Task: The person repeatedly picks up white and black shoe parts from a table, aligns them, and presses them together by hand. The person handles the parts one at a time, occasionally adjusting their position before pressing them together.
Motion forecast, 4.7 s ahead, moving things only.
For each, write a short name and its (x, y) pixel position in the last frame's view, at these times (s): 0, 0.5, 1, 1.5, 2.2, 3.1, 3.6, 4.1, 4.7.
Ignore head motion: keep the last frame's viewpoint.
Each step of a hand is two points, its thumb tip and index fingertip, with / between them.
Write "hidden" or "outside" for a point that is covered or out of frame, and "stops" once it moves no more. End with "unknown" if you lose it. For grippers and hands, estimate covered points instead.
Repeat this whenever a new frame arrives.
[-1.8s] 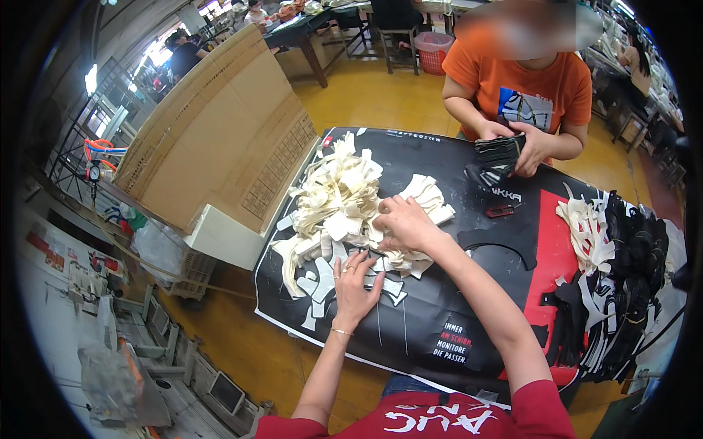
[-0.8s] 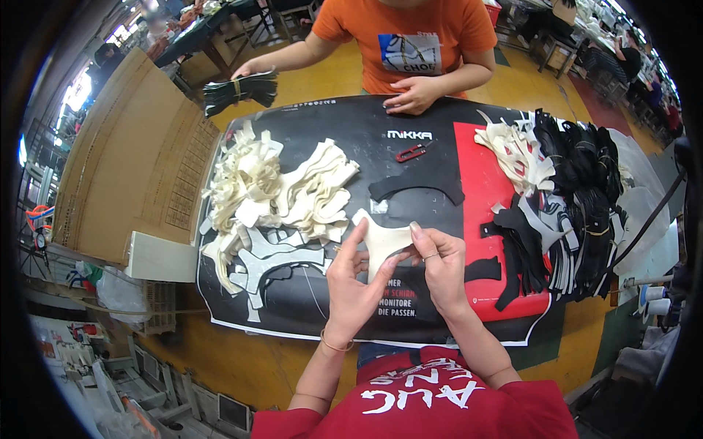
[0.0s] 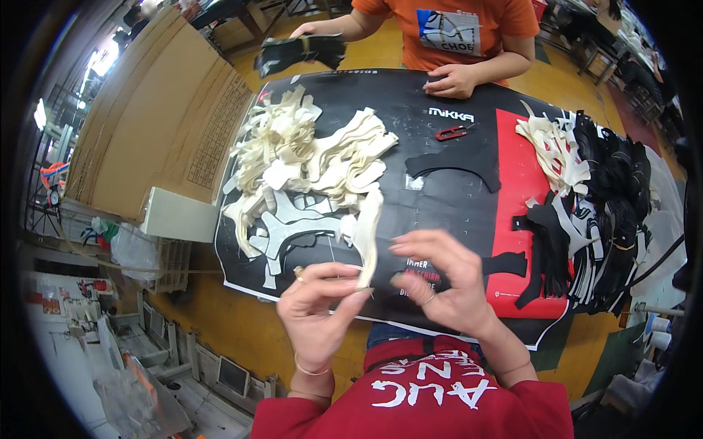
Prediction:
cream Y-shaped shoe part stack: (368, 228) (381, 242) (378, 239) (386, 239) (389, 199) stops
thin white Y-shaped shoe part: hidden hidden hidden (362, 248) (181, 290) (415, 261) (412, 227) (383, 213) (367, 219)
black Y-shaped shoe part: (469, 157) (469, 157) (469, 157) (469, 157) (469, 157) (469, 157) (472, 160) (472, 156) (467, 230)
left hand: (361, 289)/(357, 283) (384, 257)/(393, 253) (389, 255)/(395, 254) (335, 246)/(346, 242) (172, 315)/(172, 296) (414, 266)/(408, 268) (408, 232)/(402, 234) (381, 219)/(377, 222) (370, 226)/(369, 234)
right hand: (394, 279)/(398, 246) (401, 256)/(389, 249) (401, 257)/(387, 250) (412, 238)/(401, 244) (404, 215)/(429, 193) (473, 207)/(481, 202) (480, 176)/(494, 164) (488, 165)/(494, 159) (484, 228)/(497, 215)

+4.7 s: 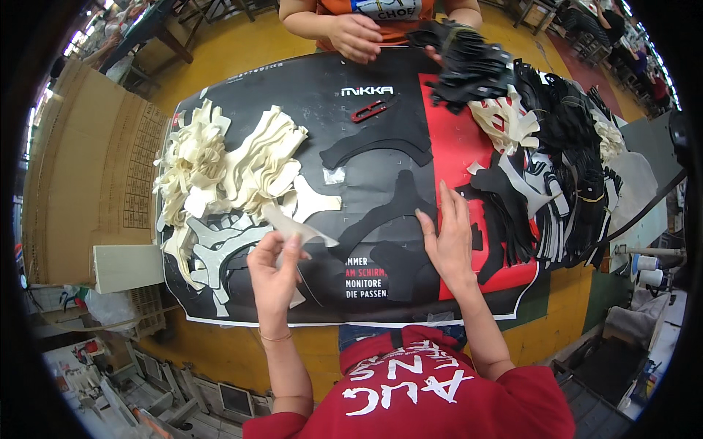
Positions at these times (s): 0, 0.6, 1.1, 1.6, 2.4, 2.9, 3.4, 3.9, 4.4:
thin white Y-shaped shoe part: (291, 228) (400, 222) (400, 215) stops
left hand: (296, 235)/(298, 243) (394, 226)/(383, 229) (397, 214)/(384, 225) (396, 214)/(383, 223) (396, 214)/(381, 222) (396, 216)/(382, 222) (395, 213)/(379, 219) (395, 212)/(378, 210) (346, 240)/(336, 238)
right hand: (425, 207)/(437, 189) (427, 245)/(428, 223) (446, 239)/(445, 226) (430, 258)/(420, 237) (426, 255)/(424, 233) (425, 254)/(426, 234) (426, 254)/(426, 234) (379, 246)/(395, 189) (376, 250)/(386, 202)

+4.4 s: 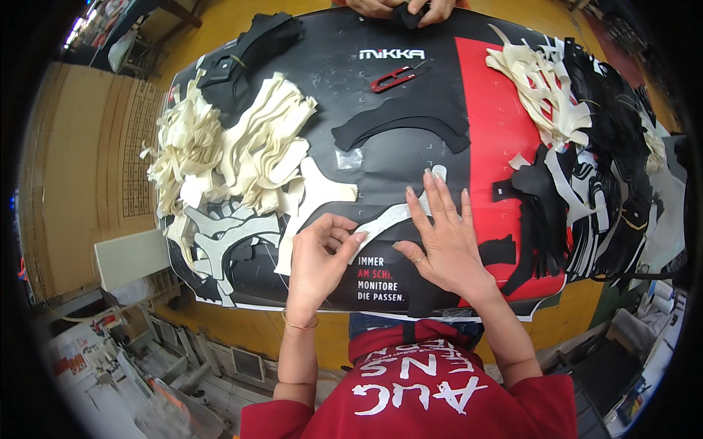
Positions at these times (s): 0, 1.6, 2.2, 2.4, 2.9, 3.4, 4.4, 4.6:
thin white Y-shaped shoe part: (428, 204) (434, 201) (437, 198) stops
black Y-shaped shoe part: (426, 211) (433, 208) (436, 206) (439, 203) stops
left hand: (361, 232)/(351, 227) (345, 243)/(337, 241) (346, 236)/(339, 239) (346, 236)/(339, 239) (348, 235)/(341, 238) (342, 232)/(334, 232) (345, 239)/(339, 239) (344, 237)/(339, 236)
right hand: (395, 245)/(409, 189) (400, 243)/(397, 202) (398, 250)/(395, 210) (374, 284)/(366, 253) (365, 288)/(357, 254) (367, 289)/(359, 258) (361, 279)/(365, 231) (360, 281)/(356, 235)

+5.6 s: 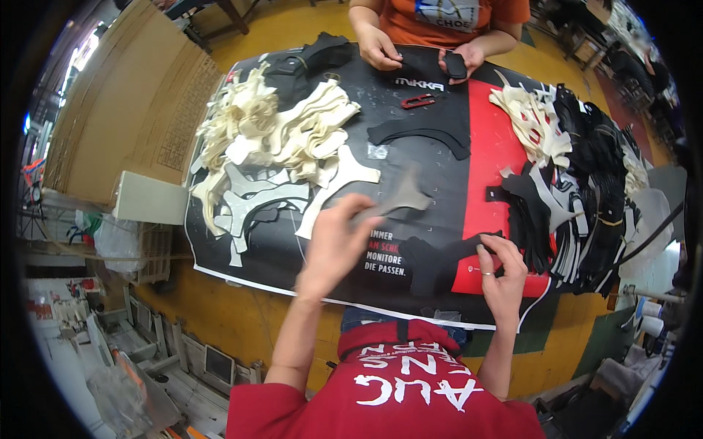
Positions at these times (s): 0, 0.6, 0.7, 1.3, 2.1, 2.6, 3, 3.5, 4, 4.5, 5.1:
thin white Y-shaped shoe part: (406, 195) (247, 196) stops
black Y-shaped shoe part: (408, 200) (247, 201) (247, 201) (247, 201) hidden hidden hidden hidden hidden hidden hidden
thin white Y-shaped shoe part: hidden hidden hidden hidden hidden hidden (349, 176) (196, 184) (371, 220) (380, 197) (335, 202)
left hand: (372, 221)/(364, 208) (345, 237)/(335, 220) (368, 231)/(361, 216) (374, 181)/(367, 178) (359, 184)/(362, 187) (358, 182)/(360, 186) (342, 169)/(349, 177) (171, 212)/(178, 191) (373, 238)/(373, 227) (367, 221)/(362, 218) (317, 218)/(315, 222)
right hand: (480, 252)/(483, 241) (437, 265)/(451, 241) (437, 259)/(450, 237) (423, 233)/(429, 216) (373, 188)/(376, 188) (376, 190)/(380, 186) (372, 204)/(366, 185) (369, 198)/(369, 192) (359, 217)/(350, 211) (402, 178)/(401, 174) (448, 138)/(462, 137)

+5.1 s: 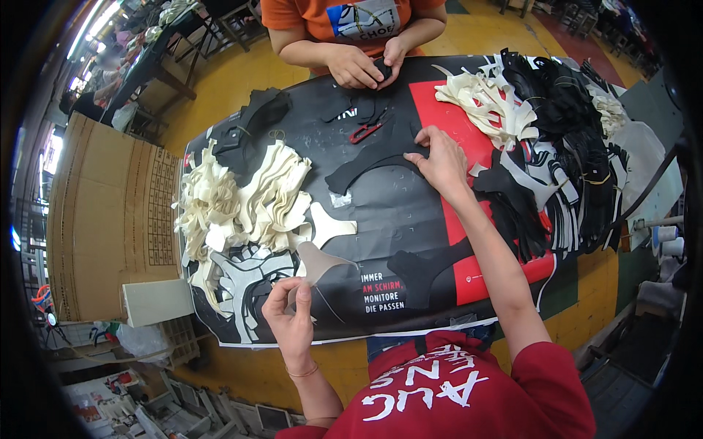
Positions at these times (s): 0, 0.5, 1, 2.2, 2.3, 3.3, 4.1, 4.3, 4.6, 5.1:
thin white Y-shaped shoe part: (317, 262) (307, 282) (371, 275) (425, 235) (422, 233) (407, 286) (421, 221) (423, 222) stops
black Y-shaped shoe part: (395, 145) (384, 151) (431, 213) stops
left hand: (306, 283)/(306, 286) (298, 303)/(295, 302) (348, 295)/(346, 290) (411, 252)/(409, 256) (407, 253)/(406, 256) (419, 289)/(424, 261) (431, 221)/(421, 228) stops
right hand: (408, 154)/(422, 147) (409, 166)/(411, 156) (436, 241)/(442, 227) (443, 246)/(452, 215) (438, 246)/(452, 211) (437, 293)/(430, 278) (475, 245)/(468, 224) (469, 254)/(457, 233) (462, 265)/(448, 238) (461, 264)/(448, 233)

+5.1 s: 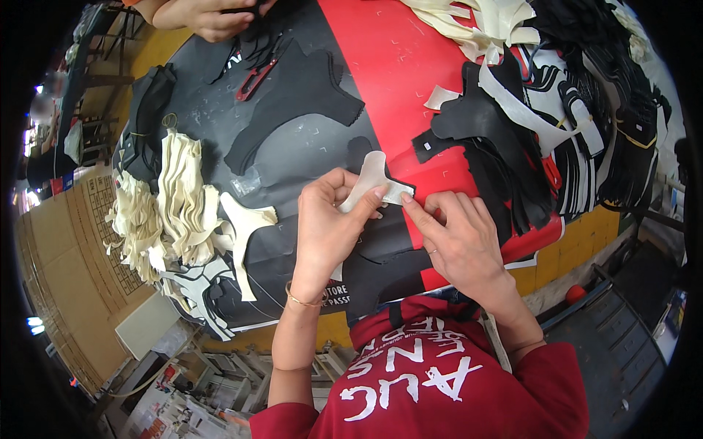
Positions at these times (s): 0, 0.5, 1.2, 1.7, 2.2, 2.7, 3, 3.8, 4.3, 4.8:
black Y-shaped shoe part: (370, 180) (370, 180) (370, 180) (370, 180) (363, 187) (375, 195) (375, 196) (374, 196) (371, 194) (376, 187)
left hand: (382, 187)/(372, 193) (357, 186)/(347, 195) (360, 186)/(342, 188) (359, 187)/(339, 184) (355, 187)/(336, 177) (300, 233)/(290, 226) (303, 235)/(290, 225) (309, 238)/(290, 228) (347, 266)/(309, 235) (357, 268)/(314, 230)
right hand: (431, 231)/(405, 196) (432, 231)/(408, 195) (436, 232)/(408, 195) (431, 231)/(407, 195) (348, 235)/(355, 159) (362, 227)/(355, 166) (366, 224)/(357, 164) (368, 222)/(359, 161) (362, 224)/(357, 160) (368, 218)/(362, 161)

